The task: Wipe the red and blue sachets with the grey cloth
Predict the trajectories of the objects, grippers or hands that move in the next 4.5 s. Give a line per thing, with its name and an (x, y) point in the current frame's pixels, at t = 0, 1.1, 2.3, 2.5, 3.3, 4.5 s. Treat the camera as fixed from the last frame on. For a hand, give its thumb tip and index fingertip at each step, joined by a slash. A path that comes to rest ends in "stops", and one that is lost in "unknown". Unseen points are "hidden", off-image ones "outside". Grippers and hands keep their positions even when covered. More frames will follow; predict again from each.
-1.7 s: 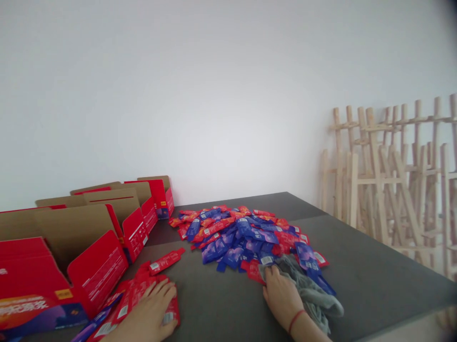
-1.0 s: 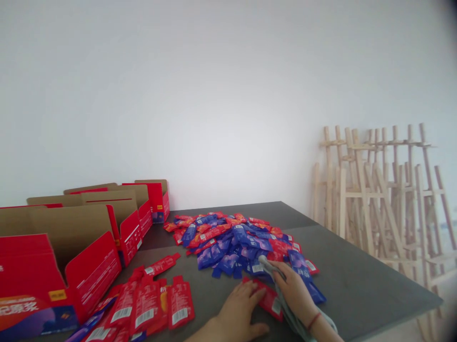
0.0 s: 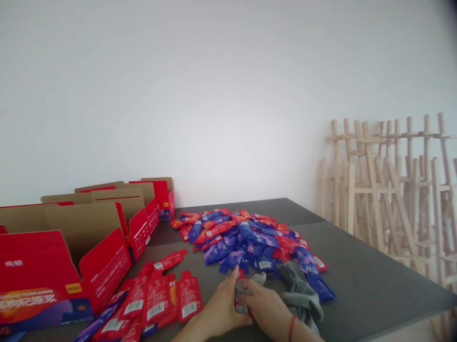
grey cloth: (298, 294) (302, 295) (312, 296) (309, 295) (301, 300) hidden
red sachet: (241, 288) (245, 304) (242, 281) (247, 283) (244, 312) (245, 302)
left hand: (248, 328)/(239, 268) (255, 339)/(241, 271) (255, 327)/(260, 299) (246, 305)/(253, 289) (242, 337)/(243, 293) outside/(246, 297)
right hand: (250, 303)/(238, 299) (258, 310)/(244, 301) (276, 298)/(257, 287) (276, 301)/(256, 289) (265, 321)/(243, 312) unknown

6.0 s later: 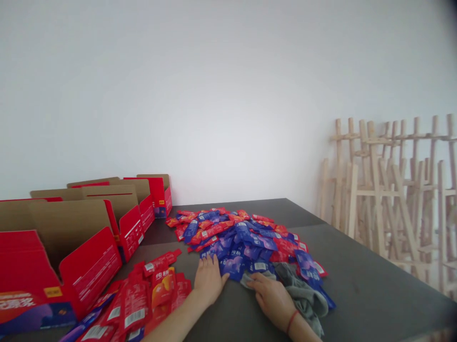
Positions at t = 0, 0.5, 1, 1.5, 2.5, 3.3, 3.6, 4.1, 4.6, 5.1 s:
grey cloth: (301, 293) (301, 291) (296, 297) (296, 304) (298, 300) (298, 300) (293, 296) (291, 296) (293, 299) (296, 296)
blue sachet: (230, 267) (241, 302) (238, 313) (234, 302) (231, 303) (241, 310) (239, 299) (239, 321) (240, 324) (245, 324)
left hand: (225, 271)/(215, 256) (229, 304)/(241, 281) (229, 340)/(232, 329) outside/(231, 341) (232, 303)/(236, 287) (227, 320)/(234, 307) (241, 340)/(234, 280) outside/(234, 275) outside/(237, 278) outside/(248, 287)
right hand: (260, 295)/(245, 287) (262, 290)/(246, 281) (252, 314)/(231, 304) (260, 338)/(233, 332) (259, 307)/(247, 313) (259, 316)/(242, 317) (260, 317)/(243, 322) (250, 308)/(231, 306) (257, 332)/(230, 329) (262, 308)/(248, 314)

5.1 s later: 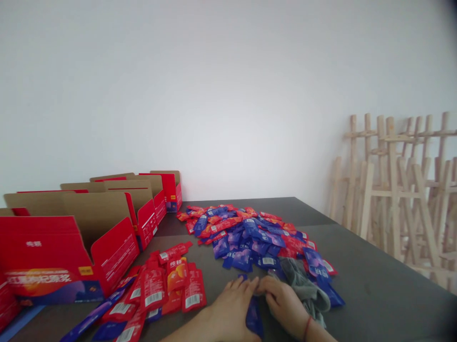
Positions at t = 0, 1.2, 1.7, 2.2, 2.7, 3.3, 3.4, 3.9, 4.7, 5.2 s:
grey cloth: (304, 291) (303, 291) (302, 295) (299, 295) (301, 291) (305, 291) (306, 292) (304, 296) (317, 296) (310, 299)
blue sachet: (253, 314) (200, 288) stops
blue sachet: (222, 248) (227, 246) (243, 292) (249, 296) (256, 314) (257, 311) (257, 313) (258, 310) (262, 322) (256, 306)
left hand: outside/(256, 281) (224, 260)/(229, 261) (247, 332)/(242, 278) outside/(246, 271) outside/(254, 272) outside/(252, 271) outside/(252, 272) outside/(255, 275) (265, 319)/(265, 323) (257, 341)/(256, 288)
right hand: (269, 301)/(256, 305) (267, 290)/(253, 288) (264, 331)/(241, 318) (266, 332)/(242, 325) (265, 315)/(244, 310) (268, 298)/(250, 285) (273, 316)/(250, 304) (273, 331)/(251, 324) (285, 306)/(267, 298) (283, 329)/(258, 317)

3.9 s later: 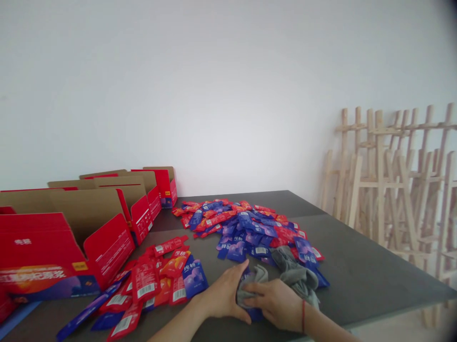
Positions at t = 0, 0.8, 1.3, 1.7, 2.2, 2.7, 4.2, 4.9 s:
grey cloth: (293, 279) (304, 279) (297, 281) (297, 279) (301, 275) (298, 278) stops
blue sachet: (249, 294) (254, 304) (248, 291) (251, 293) (252, 291) (255, 291) (183, 267) (183, 267)
left hand: (253, 334)/(248, 264) (256, 301)/(257, 306) (249, 322)/(249, 275) (254, 329)/(244, 262) (251, 328)/(246, 267) (261, 322)/(250, 272) (226, 253)/(221, 243) (231, 261)/(227, 253)
right hand: (264, 312)/(243, 307) (275, 290)/(259, 284) (272, 309)/(250, 301) (259, 287)/(241, 279) (268, 288)/(250, 276) (262, 289)/(247, 282) (263, 282)/(248, 275) (263, 281)/(249, 275)

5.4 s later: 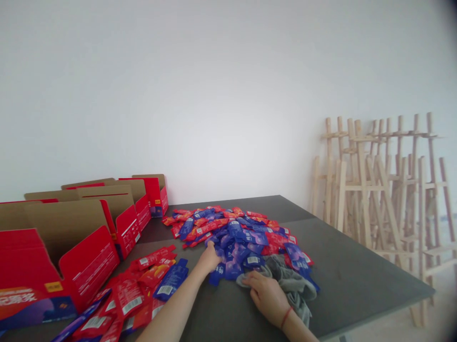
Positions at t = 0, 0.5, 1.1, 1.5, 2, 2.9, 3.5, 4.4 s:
blue sachet: (217, 270) (233, 310) (236, 304) (236, 296) (237, 304) (237, 306) (237, 306) (238, 303)
left hand: (221, 256)/(219, 248) (228, 298)/(239, 297) outside/(231, 276) (241, 341)/(236, 271) outside/(236, 273) outside/(236, 272) outside/(240, 280) (240, 322)/(241, 324)
right hand: (255, 291)/(241, 286) (255, 290)/(241, 285) (249, 319)/(230, 312) (259, 327)/(236, 330) (258, 318)/(235, 319) (253, 296)/(237, 286) (271, 311)/(248, 301) (263, 302)/(247, 292)

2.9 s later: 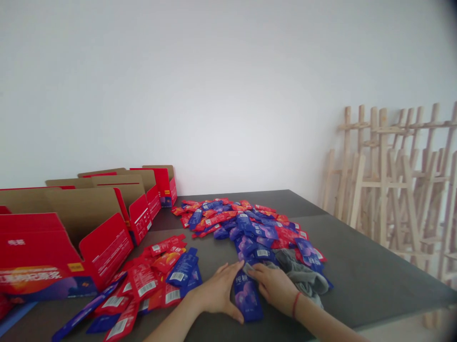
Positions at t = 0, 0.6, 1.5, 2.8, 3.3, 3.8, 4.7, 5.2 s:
left hand: (247, 333)/(245, 263) (246, 332)/(249, 271) (249, 311)/(250, 313) (251, 335)/(243, 267) stops
right hand: (262, 288)/(245, 276) (280, 303)/(257, 292) (272, 294)/(256, 283) (263, 306)/(242, 301) (275, 320)/(251, 316) (261, 298)/(239, 288) (262, 321)/(243, 322) (266, 295)/(246, 285)

